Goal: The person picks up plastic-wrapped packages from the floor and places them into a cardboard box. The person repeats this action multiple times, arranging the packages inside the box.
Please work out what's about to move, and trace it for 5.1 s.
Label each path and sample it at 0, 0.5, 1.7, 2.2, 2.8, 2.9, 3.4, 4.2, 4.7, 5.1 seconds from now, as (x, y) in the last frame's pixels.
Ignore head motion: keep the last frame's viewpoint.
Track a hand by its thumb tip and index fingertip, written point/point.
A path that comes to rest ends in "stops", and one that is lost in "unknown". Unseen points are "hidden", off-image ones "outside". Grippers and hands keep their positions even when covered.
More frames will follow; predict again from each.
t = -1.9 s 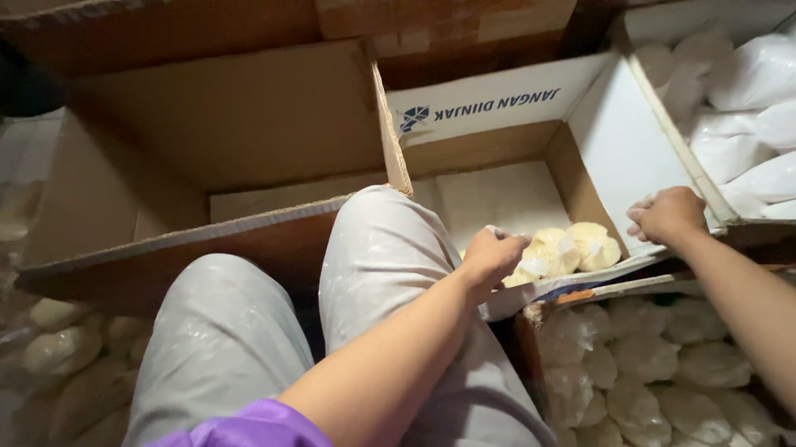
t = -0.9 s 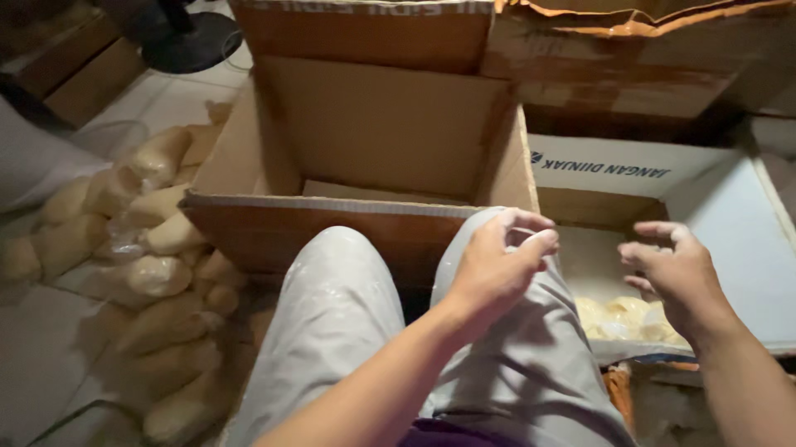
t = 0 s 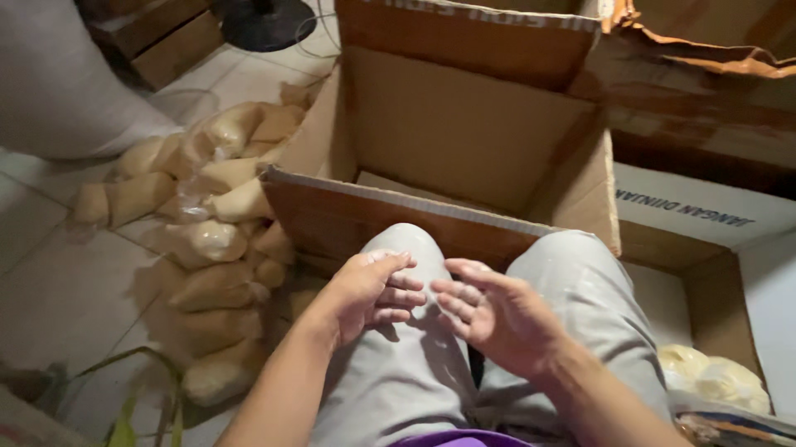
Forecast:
knotted plastic bag of pale yellow sugar: (214, 287) (214, 287) (214, 287) (214, 287) (213, 282) (213, 281) (212, 281) (234, 293) (287, 295) (298, 276)
left hand: (404, 254)/(415, 267) (341, 276)/(350, 286) (278, 296)/(271, 302) (262, 286)/(254, 292) (256, 278)/(253, 281) (255, 278)/(253, 281) (245, 285)/(246, 285) (216, 287)/(216, 286) (230, 265)/(239, 285) (195, 187)/(209, 235)
right hand: (470, 270)/(448, 265) (371, 263)/(362, 261) (359, 256)/(356, 251) (367, 252)/(363, 251) (373, 251)/(368, 250) (373, 250)/(369, 250) (374, 255)/(368, 251) (382, 285)/(377, 274) (362, 283)/(361, 261) (322, 355)/(320, 218)

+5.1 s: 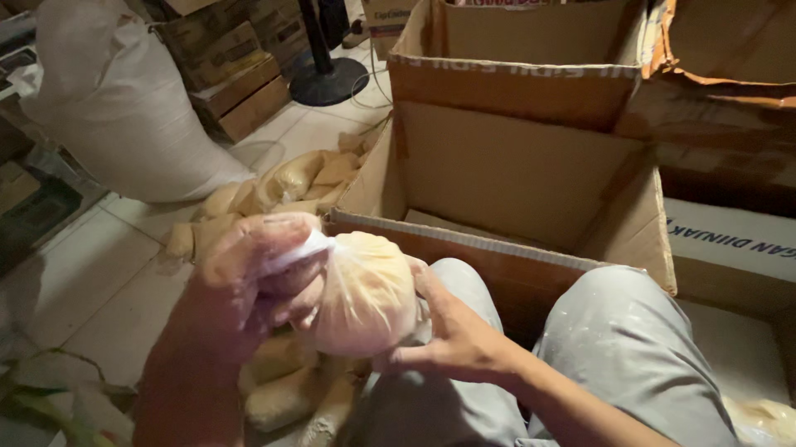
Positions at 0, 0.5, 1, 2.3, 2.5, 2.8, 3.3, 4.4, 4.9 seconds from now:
knotted plastic bag of pale yellow sugar: (363, 296) (514, 350) (610, 380) outside outside outside outside outside outside
left hand: (292, 228)/(300, 263) (411, 150)/(383, 197) (494, 174)/(498, 197) (766, 357)/(746, 349) (793, 368)/(765, 347) outside outside outside outside
right hand: (379, 366)/(377, 251) (535, 400)/(447, 323) (611, 398)/(522, 376) outside/(716, 360) outside/(738, 356) outside/(789, 360) outside outside outside

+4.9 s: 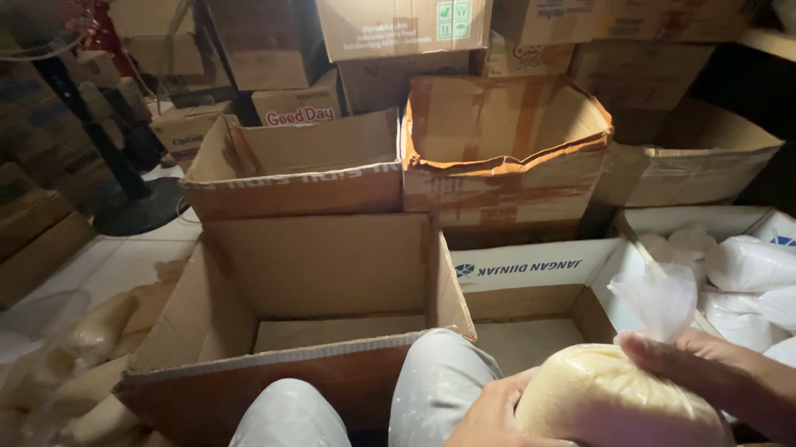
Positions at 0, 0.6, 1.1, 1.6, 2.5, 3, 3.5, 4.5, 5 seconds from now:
knotted plastic bag of pale yellow sugar: (616, 404) (638, 396) (633, 384) (661, 342) (566, 323) (484, 350) (462, 359) (462, 358) hidden
left hand: outside/(599, 379) (595, 444)/(604, 372) (569, 435)/(586, 351) (593, 384)/(565, 328) outside outside outside (505, 327)/(491, 326) (498, 307)/(486, 316)
right hand: (621, 342)/(619, 388) (657, 347)/(652, 367) (659, 315)/(664, 326) (653, 289)/(658, 302) (582, 284)/(582, 295) (489, 332)/(492, 345) (461, 358)/(466, 370) (466, 366)/(461, 362) (470, 385)/(463, 378)

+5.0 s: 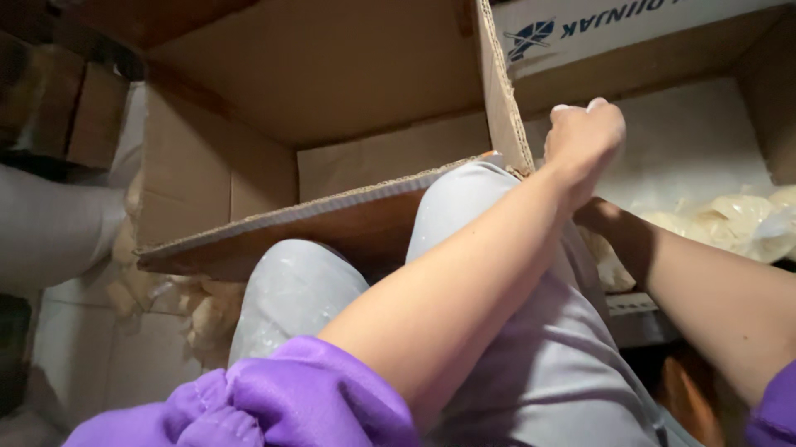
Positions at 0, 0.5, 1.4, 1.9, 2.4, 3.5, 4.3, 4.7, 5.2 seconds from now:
left hand: (598, 104)/(576, 120) (606, 106)/(604, 135) (678, 215)/(676, 205) (595, 223)/(609, 214) (344, 272)/(376, 253) (134, 358)/(147, 350) (297, 360)/(305, 357) (288, 368)/(291, 365) (288, 348)/(282, 350)
right hand: (553, 201)/(544, 192) (592, 197)/(577, 185) (726, 280)/(708, 265) (727, 279)/(709, 259) (623, 259)/(614, 230) (149, 309)/(160, 304) (164, 356)/(172, 337) (184, 341)/(193, 319) (180, 333)/(193, 307)

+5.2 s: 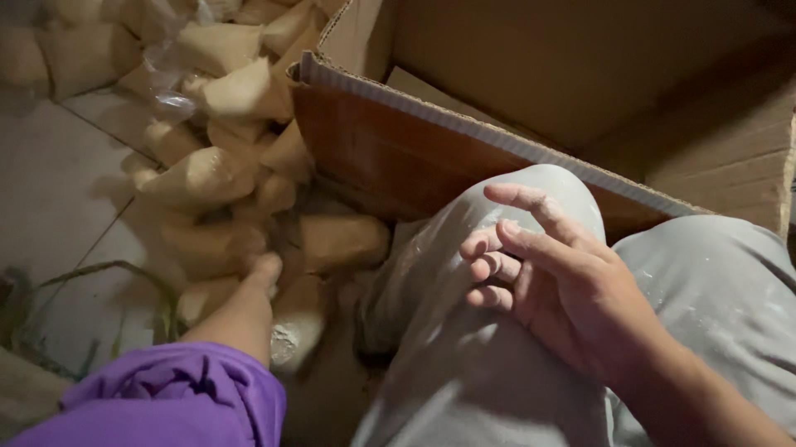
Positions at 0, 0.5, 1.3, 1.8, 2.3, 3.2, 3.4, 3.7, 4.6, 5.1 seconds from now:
knotted plastic bag of pale yellow sugar: (211, 247) (212, 246) (208, 248) (243, 235) (527, 277) hidden hidden hidden hidden hidden
left hand: (277, 259)/(259, 257) (273, 254)/(260, 255) (233, 241)/(242, 247) (199, 216)/(215, 220) unknown
right hand: (518, 227)/(488, 194) (528, 227)/(495, 191) (526, 237)/(498, 198) (524, 254)/(498, 216) (560, 159)/(373, 260) unknown

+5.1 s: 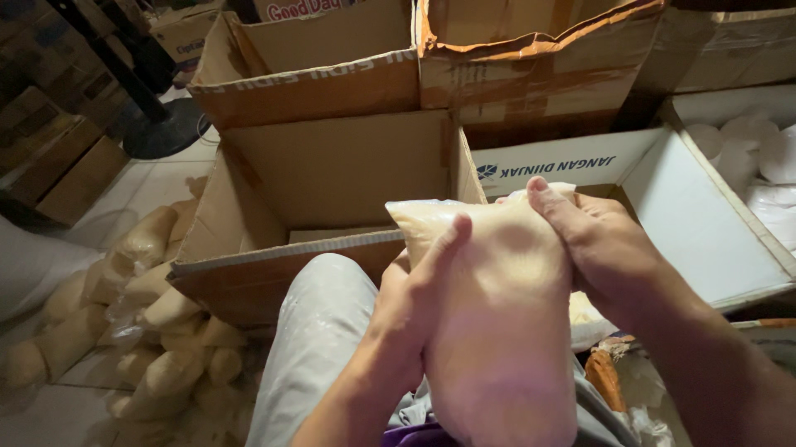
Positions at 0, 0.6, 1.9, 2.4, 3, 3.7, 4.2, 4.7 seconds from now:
knotted plastic bag of pale yellow sugar: (498, 310) (477, 290) (457, 271) (470, 247) (570, 244) (614, 234) (543, 242) (516, 259)
left hand: (459, 227)/(477, 234) (424, 193)/(448, 209) (401, 222)/(483, 215) (433, 212)/(474, 200) (504, 180)/(559, 183) (596, 251)/(612, 262) (559, 258)/(559, 276) (536, 255)/(523, 277)
right hand: (544, 186)/(509, 224) (498, 329)/(481, 283) (521, 289)/(509, 245) (570, 250)/(497, 257) (623, 256)/(586, 246) (638, 227)/(627, 229) (542, 236)/(559, 220) (510, 256)/(515, 235)

